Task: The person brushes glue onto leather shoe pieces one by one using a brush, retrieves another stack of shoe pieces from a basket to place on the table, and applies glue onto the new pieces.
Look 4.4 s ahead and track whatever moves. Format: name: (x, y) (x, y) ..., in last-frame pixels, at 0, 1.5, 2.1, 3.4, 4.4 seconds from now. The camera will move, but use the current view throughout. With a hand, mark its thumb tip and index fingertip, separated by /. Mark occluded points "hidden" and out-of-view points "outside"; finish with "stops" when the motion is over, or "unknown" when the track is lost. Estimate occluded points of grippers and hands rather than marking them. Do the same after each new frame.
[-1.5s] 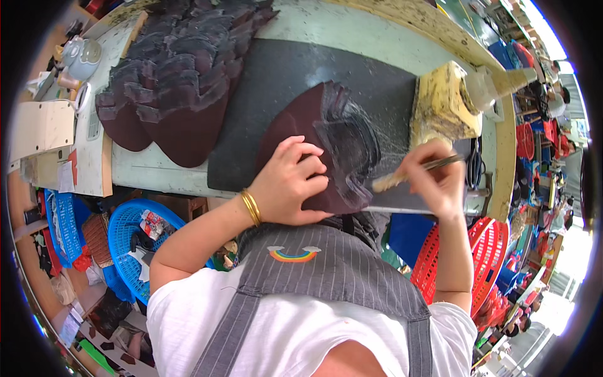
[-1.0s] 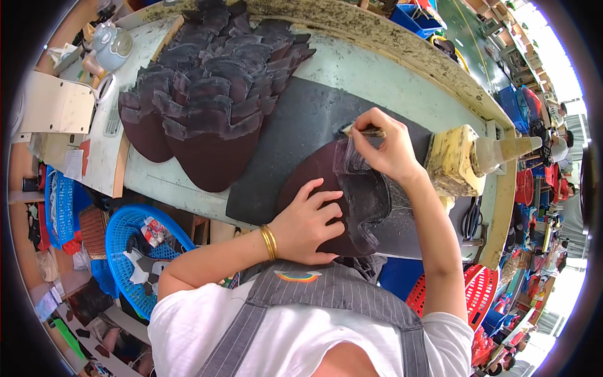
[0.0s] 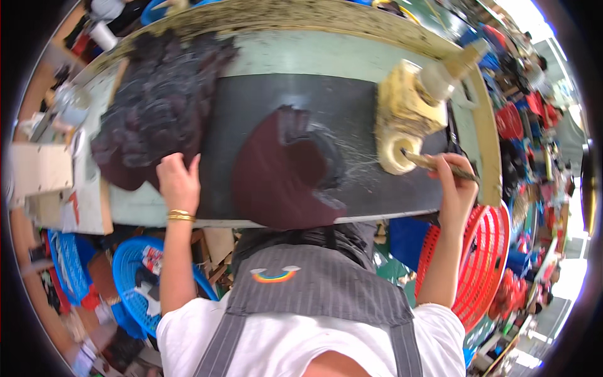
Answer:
wooden glue brush: (438, 165) (374, 169) (297, 118) (299, 94) (434, 151)
left hand: (197, 157)/(182, 156) (307, 225)/(317, 184) (301, 228)/(308, 198) (302, 228)/(297, 204) (291, 227)/(294, 202)
right hand: (439, 159)/(440, 156) (368, 162)/(369, 161) (288, 119)/(301, 118) (298, 96)/(301, 92) (433, 140)/(432, 143)

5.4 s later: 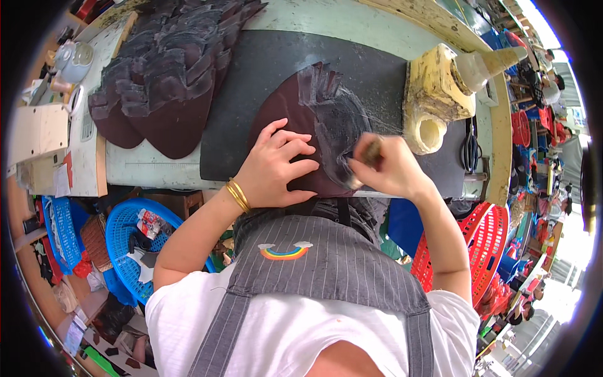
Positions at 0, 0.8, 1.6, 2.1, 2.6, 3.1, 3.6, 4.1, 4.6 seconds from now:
wooden glue brush: (366, 160) (360, 195) (442, 147) (428, 154) stops
long stack of glued leather pieces: (184, 66) (184, 66) (194, 69) (196, 77) (214, 69) (201, 60) (147, 66) (81, 108) (88, 106)
maroon leather shoe piece: (306, 134) (171, 139) (183, 123) (190, 128) (199, 129) (186, 127) (141, 150) (85, 164) (91, 156)
left hand: (307, 191)/(315, 168) (176, 171)/(158, 152) (157, 125)/(153, 110) (157, 131)/(162, 124) (163, 132)/(169, 117) (157, 132)/(163, 110) (116, 157)/(114, 130) (69, 171)/(73, 161) (75, 162)/(73, 156)
right hand: (355, 164)/(363, 161) (348, 195)/(350, 185) (441, 158)/(446, 139) (444, 181)/(453, 163) outside/(266, 4) (236, 12)/(234, 5) outside (93, 63)/(95, 61) (129, 27)/(143, 18)

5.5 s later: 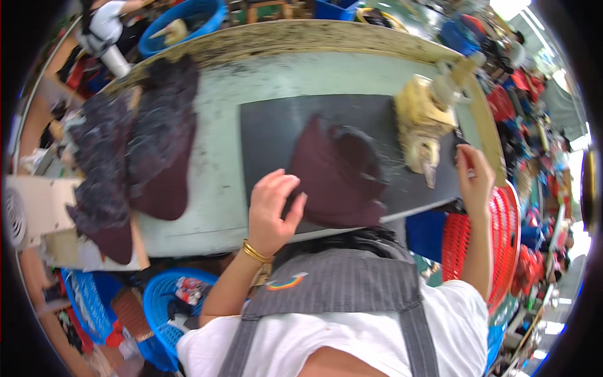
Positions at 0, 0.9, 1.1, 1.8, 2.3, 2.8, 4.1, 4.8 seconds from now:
wooden glue brush: (428, 170) (446, 154) (410, 141) (384, 128) (395, 162) (400, 161) (382, 128) (377, 217)
maroon leather shoe piece: (334, 174) (334, 174) (334, 174) (334, 174) (334, 174) (334, 174) (334, 174) (319, 163)
left hand: (301, 198)/(297, 178) (332, 226)/(349, 192) (347, 227)/(359, 183) (361, 229)/(363, 184) (359, 230)/(364, 188) (350, 231)/(356, 199) (352, 229)/(348, 210) (303, 178)/(300, 157)
right hand: (461, 156)/(461, 147) (448, 142)/(444, 144) (414, 128)/(407, 130) (376, 120)/(377, 125) (387, 159)/(390, 162) (398, 154)/(393, 155) (371, 139)/(372, 137) (376, 219)/(376, 212)

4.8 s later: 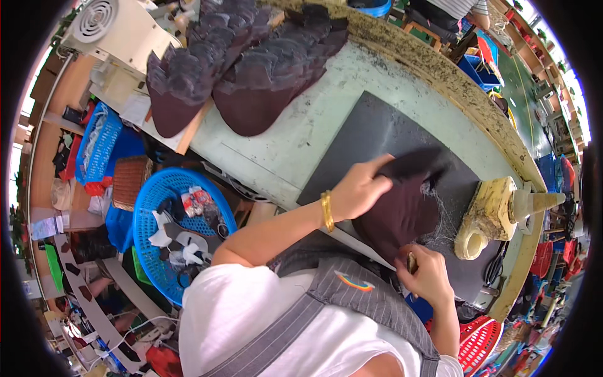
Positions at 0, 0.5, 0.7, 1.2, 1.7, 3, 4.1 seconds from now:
wooden glue brush: (412, 262) (476, 273) (496, 268) (471, 221) (452, 184) (442, 209) (450, 166)
maroon leather shoe piece: (407, 184) (262, 105) stops
left hand: (385, 185)/(394, 168) (276, 124)/(267, 107) (324, 136)/(296, 107) (387, 262)/(423, 232) (380, 259)/(416, 238) (379, 255)/(397, 237) (378, 251)/(395, 234)
right hand: (408, 264)/(412, 258) (472, 266)/(477, 268) (501, 264)/(500, 262) (477, 210)/(473, 209) (452, 181)/(451, 188) (432, 207)/(433, 211) (446, 166)/(452, 164)

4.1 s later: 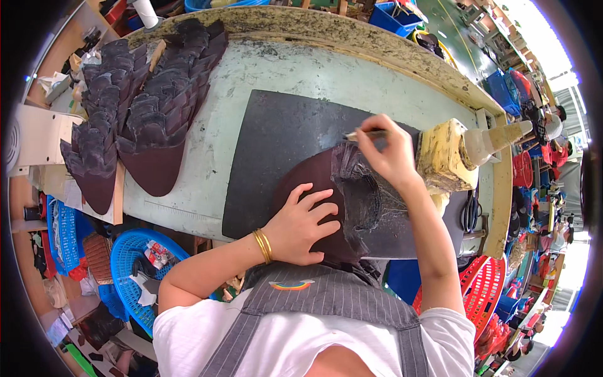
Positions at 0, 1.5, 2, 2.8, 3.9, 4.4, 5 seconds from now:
wooden glue brush: (367, 136) (387, 165) (384, 161) (462, 210) (366, 201) (354, 147) (376, 265)
left hand: (323, 251)/(333, 229) (332, 251)/(358, 209) (330, 248)/(353, 210) (321, 247)/(343, 216) (326, 246)/(328, 223) (329, 248)/(326, 226) (321, 203)/(328, 191)
right hand: (363, 137)/(370, 133) (388, 154)/(389, 158) (379, 156)/(380, 162) (458, 198)/(456, 199) (353, 203)/(359, 206) (349, 153)/(354, 150) (363, 256)/(366, 246)

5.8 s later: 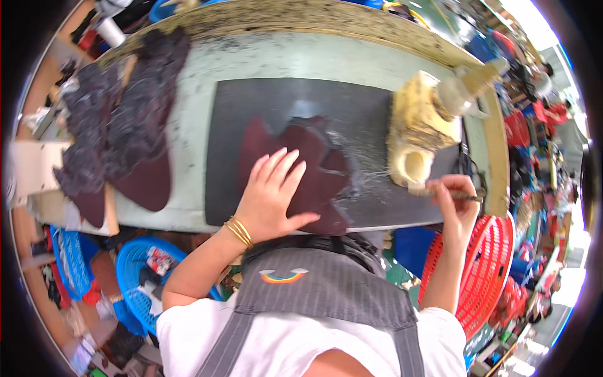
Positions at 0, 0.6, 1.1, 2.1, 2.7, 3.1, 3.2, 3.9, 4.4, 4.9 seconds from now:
wooden glue brush: (445, 194) (431, 163) (360, 125) (368, 181) (349, 149) (369, 195) (369, 150) (391, 227) (386, 212) (451, 171)
maroon leather shoe piece: (294, 177) (294, 177) (294, 177) (294, 177) (294, 177) (294, 177) (294, 177) (289, 180) (80, 210) (82, 206)
left hand: (302, 206)/(291, 163) (293, 219)/(315, 193) (301, 230)/(326, 187) (296, 228)/(318, 202) (305, 230)/(309, 208) (308, 227)/(303, 205) (309, 229)/(303, 206) (292, 178)/(298, 160) (103, 212)/(88, 210) (301, 228)/(307, 179)
right hand: (437, 185)/(440, 183) (432, 146)/(424, 143) (347, 112)/(352, 121) (364, 165)/(364, 168) (332, 151)/(336, 155) (353, 190)/(358, 188) (353, 150)/(356, 148) (360, 220)/(358, 211) (368, 201)/(373, 198) (449, 163)/(450, 164)

